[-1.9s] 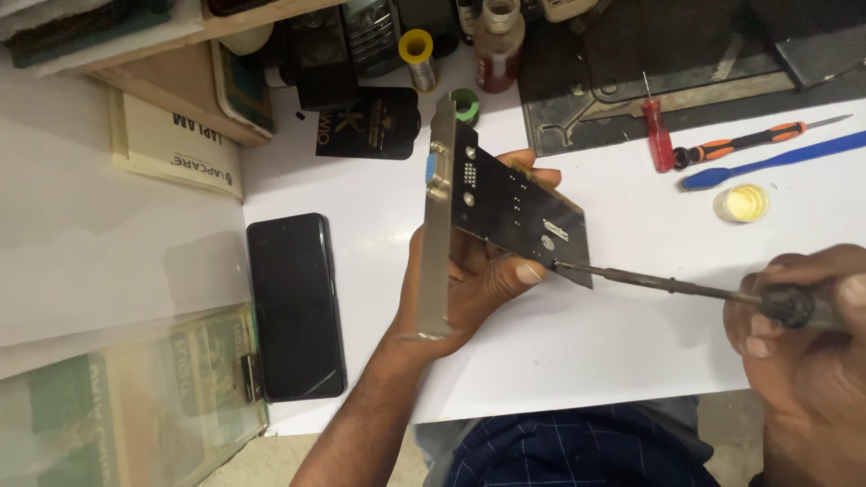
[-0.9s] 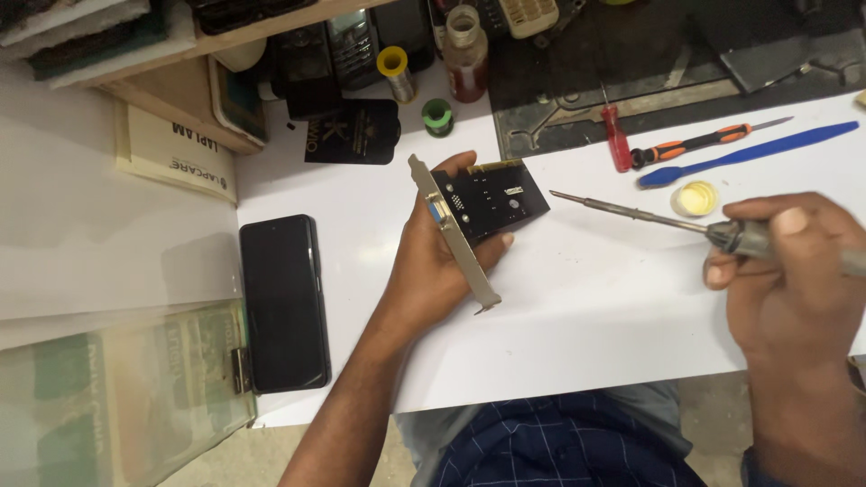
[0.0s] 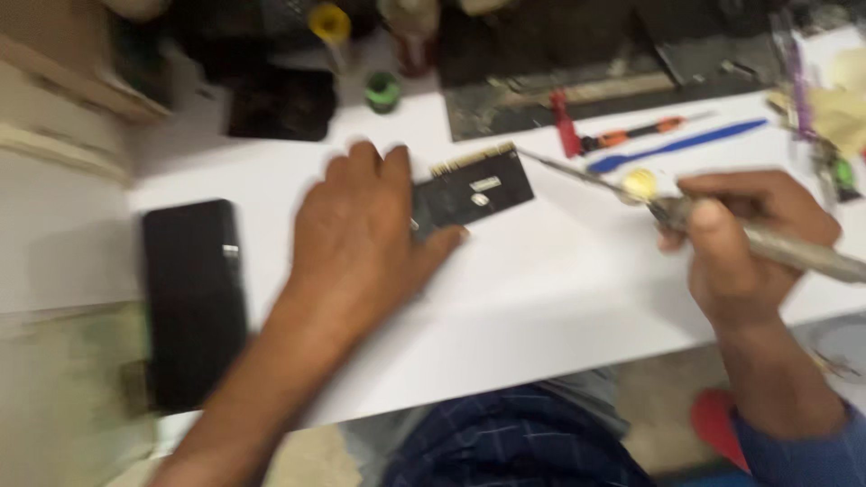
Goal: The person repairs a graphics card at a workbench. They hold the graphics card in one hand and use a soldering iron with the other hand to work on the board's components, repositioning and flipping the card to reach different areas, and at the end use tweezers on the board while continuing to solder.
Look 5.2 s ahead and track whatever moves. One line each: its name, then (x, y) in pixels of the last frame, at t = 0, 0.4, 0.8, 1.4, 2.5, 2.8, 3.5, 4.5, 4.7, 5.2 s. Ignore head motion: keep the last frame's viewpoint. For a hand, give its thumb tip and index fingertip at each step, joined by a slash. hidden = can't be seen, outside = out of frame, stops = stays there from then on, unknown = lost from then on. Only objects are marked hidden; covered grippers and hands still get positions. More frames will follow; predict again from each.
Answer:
soldering iron with grey handle: (667, 212) (642, 189) (660, 213) (688, 232) (674, 242) (672, 240) (686, 237) (601, 304) (597, 307) (591, 303)
left hand: (456, 242)/(399, 163) (457, 223)/(429, 173) (465, 227)/(434, 158) (463, 230)/(436, 171) (465, 226)/(438, 166) (464, 226)/(439, 167) (465, 226)/(438, 167) (461, 226)/(435, 166) stops
right hand: (703, 201)/(692, 184) (660, 202)/(682, 171) (681, 227)/(675, 210) (681, 234)/(691, 218) (698, 230)/(685, 231) (696, 233)/(685, 231) (710, 224)/(695, 224) (611, 318)/(626, 305) (606, 321)/(621, 308) (586, 326)/(603, 297)

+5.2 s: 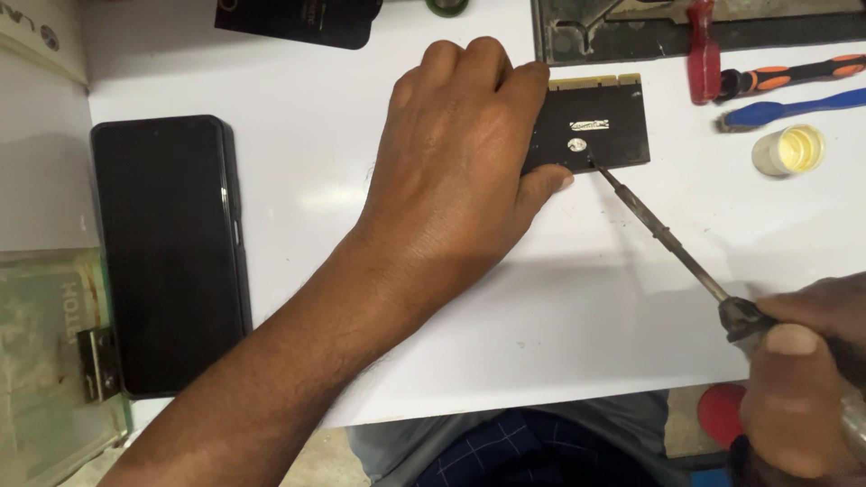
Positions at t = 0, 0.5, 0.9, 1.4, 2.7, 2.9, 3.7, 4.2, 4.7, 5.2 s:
black graphics card: (548, 130) (544, 131) (547, 129) (548, 129) (543, 139) (543, 139) (553, 154) (582, 148) stops
soldering iron with grey handle: (736, 314) (745, 311) (742, 304) (743, 315) (817, 230) (797, 231) (852, 230) (828, 248) stops
left hand: (559, 182)/(534, 88) (556, 179)/(528, 84) (557, 178)/(532, 83) (561, 179)/(534, 80) (549, 184)/(524, 100) (549, 186)/(526, 98) (568, 195)/(541, 94) (598, 196)/(580, 120) stops
right hand: (731, 346)/(752, 306) (798, 310)/(778, 303) (796, 318)/(776, 311) (793, 318)/(778, 314) (824, 269)/(817, 274) (825, 266)/(818, 271) (827, 267)/(826, 275) (843, 276)/(838, 284) (835, 260)/(834, 263) (834, 258)/(835, 251)

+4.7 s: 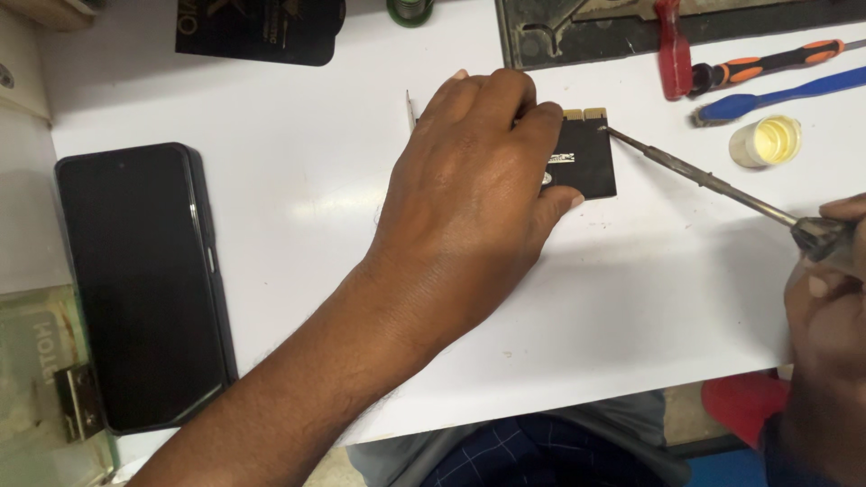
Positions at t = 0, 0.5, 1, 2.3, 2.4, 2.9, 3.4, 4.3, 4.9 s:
soldering iron with grey handle: (808, 231) (810, 230) (805, 225) (806, 223) (809, 220) (809, 220) (772, 250) (803, 230) (834, 218)
right hand: (819, 248)/(817, 252) (817, 246)/(818, 239) (836, 243)/(823, 231) (843, 233)/(825, 225) outside/(833, 216) (865, 233)/(834, 231) (822, 243)/(797, 242) (858, 256)/(826, 244) (825, 254)/(815, 242)

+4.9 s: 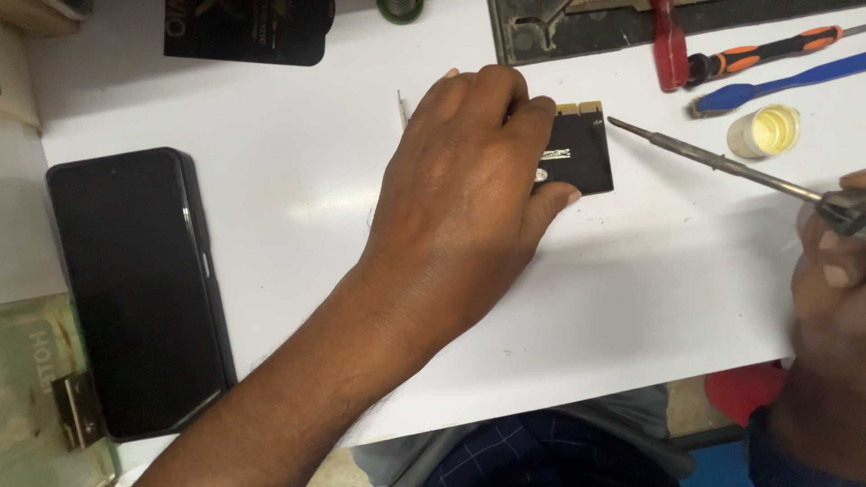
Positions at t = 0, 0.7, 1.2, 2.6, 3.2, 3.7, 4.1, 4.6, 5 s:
soldering iron with grey handle: (835, 207) (813, 205) (804, 217) (815, 202) (808, 213) (803, 216) (802, 218) stops
right hand: (827, 244)/(816, 232) (815, 232)/(814, 214) (843, 225)/(825, 221) (815, 228)/(819, 216) (816, 243)/(816, 224) (810, 246)/(816, 241) (824, 241)/(819, 235) (827, 237)/(821, 252) (846, 246)/(815, 240)

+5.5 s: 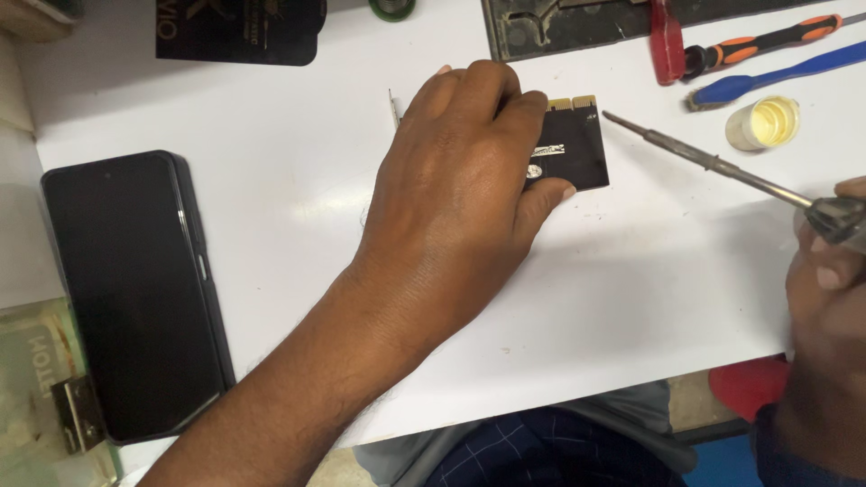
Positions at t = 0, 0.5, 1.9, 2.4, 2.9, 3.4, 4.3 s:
soldering iron with grey handle: (824, 214) (795, 213) (774, 233) (778, 237) (766, 232) (759, 229) (757, 228)
right hand: (821, 244)/(825, 230) (824, 242)/(826, 229) (822, 267)/(811, 256) (820, 258)/(813, 252) (803, 247)/(801, 242) (792, 240)/(787, 238) (799, 225)/(781, 233)

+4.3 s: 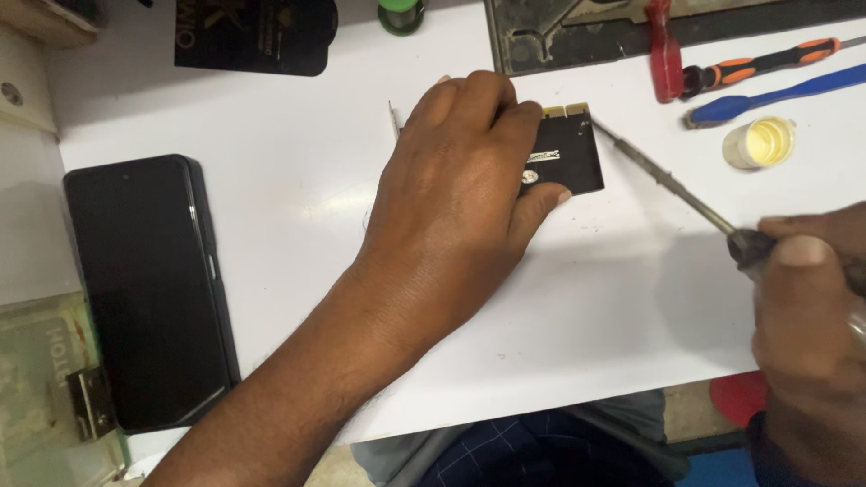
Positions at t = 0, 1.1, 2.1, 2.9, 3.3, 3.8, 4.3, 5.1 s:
black graphics card: (536, 154) (540, 143) (541, 145) (590, 145) (602, 183) (521, 208) (531, 178) (524, 155)
soldering iron with grey handle: (744, 246) (760, 260) (779, 251) outside outside outside (858, 275) (763, 303)
left hand: (563, 202)/(530, 131) (574, 192)/(544, 101) (574, 192)/(545, 100) (567, 197)/(545, 176) (553, 232)/(513, 229) (558, 185)/(545, 141) (525, 189)/(492, 142) (444, 176)/(482, 158)
right hand: (784, 245)/(768, 252) (788, 264)/(794, 247) (792, 234)/(797, 228) outside outside outside outside (778, 319)/(793, 299)

